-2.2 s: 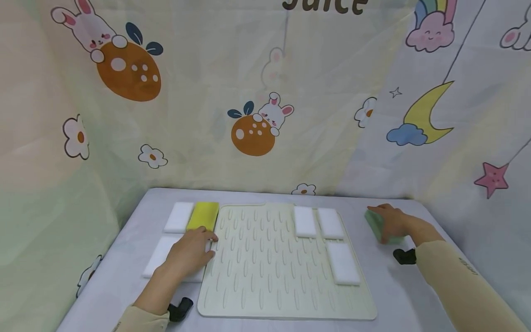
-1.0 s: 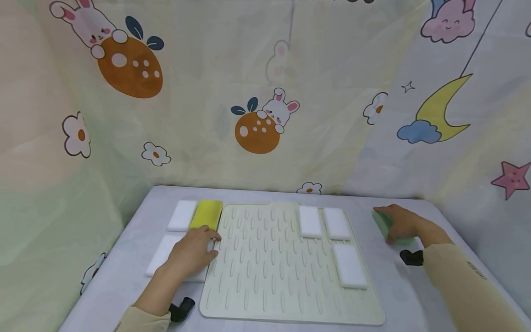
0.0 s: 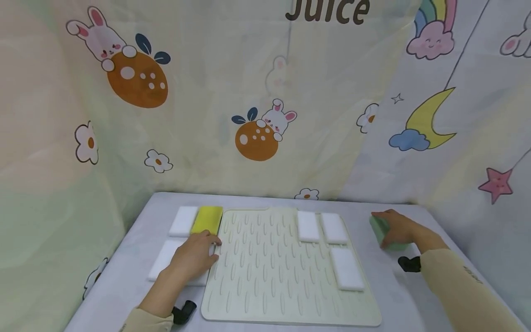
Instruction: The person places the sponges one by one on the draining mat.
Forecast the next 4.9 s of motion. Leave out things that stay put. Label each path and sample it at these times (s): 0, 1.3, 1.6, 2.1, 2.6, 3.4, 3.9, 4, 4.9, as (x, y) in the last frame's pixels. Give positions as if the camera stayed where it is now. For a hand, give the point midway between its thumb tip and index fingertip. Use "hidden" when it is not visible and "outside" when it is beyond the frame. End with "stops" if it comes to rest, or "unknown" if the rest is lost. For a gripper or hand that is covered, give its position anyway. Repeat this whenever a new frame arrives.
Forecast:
green sponge: (387, 232) (368, 230) (359, 233) (346, 237) (333, 244) (318, 255) (315, 263) stops
right hand: (381, 232) (357, 227) (348, 230) (337, 235) (325, 240) (310, 251) (304, 260) stops

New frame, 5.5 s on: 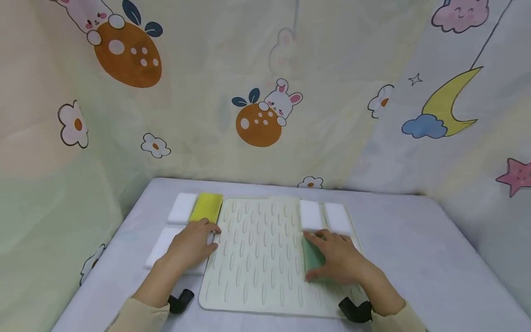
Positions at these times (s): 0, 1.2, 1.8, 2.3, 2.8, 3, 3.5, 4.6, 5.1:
white sponge: (197, 253) (197, 253) (197, 253) (197, 253) (197, 253) (197, 253) (197, 253) (202, 247) (220, 233)
left hand: (218, 243) (218, 244) (219, 245) (219, 244) (219, 244) (220, 245) (218, 247) (214, 247) (232, 233)
right hand: (307, 256) (312, 248) (330, 231) (351, 222) (358, 229) (359, 234) (358, 240) stops

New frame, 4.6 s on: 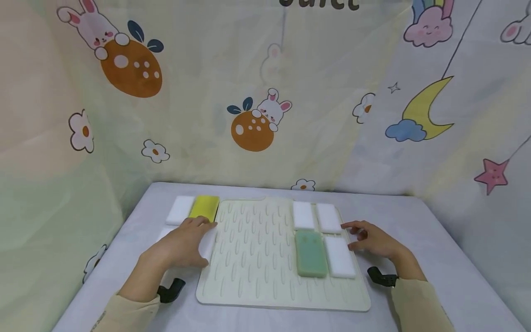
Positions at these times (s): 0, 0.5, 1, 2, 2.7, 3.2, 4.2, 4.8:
white sponge: (199, 245) (216, 232) (230, 223) (231, 214) stops
left hand: (211, 245) (227, 231) (241, 224) (242, 214) (243, 216) (243, 215) (221, 211) (217, 213)

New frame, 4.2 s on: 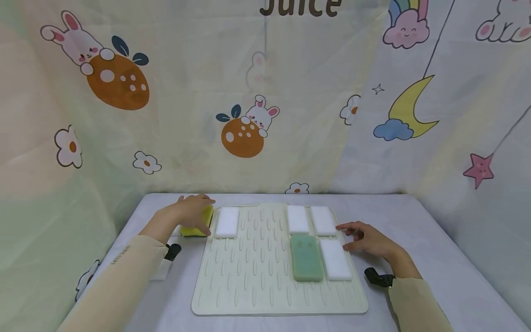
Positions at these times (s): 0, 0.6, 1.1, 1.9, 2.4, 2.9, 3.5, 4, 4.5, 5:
yellow sponge: (197, 221) (196, 221) (197, 221) (197, 221) (197, 221) (197, 221) (197, 221) (196, 219) (200, 215) (205, 213)

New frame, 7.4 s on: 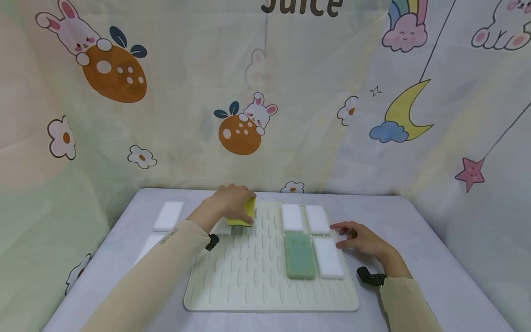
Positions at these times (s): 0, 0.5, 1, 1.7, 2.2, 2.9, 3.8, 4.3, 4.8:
yellow sponge: (241, 211) (247, 214) (252, 217) stops
left hand: (255, 211) (261, 215) (265, 218) (266, 221) (267, 220) (261, 217) (248, 218) (239, 219) (230, 218)

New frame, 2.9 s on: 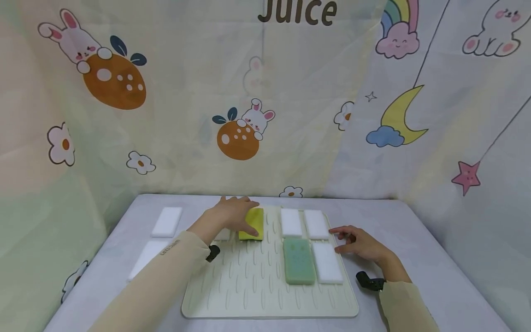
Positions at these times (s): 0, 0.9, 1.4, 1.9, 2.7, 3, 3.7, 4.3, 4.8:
left hand: (259, 221) (246, 222) (237, 223) (228, 222) (209, 225) (198, 230) (180, 248) (164, 260) (163, 263)

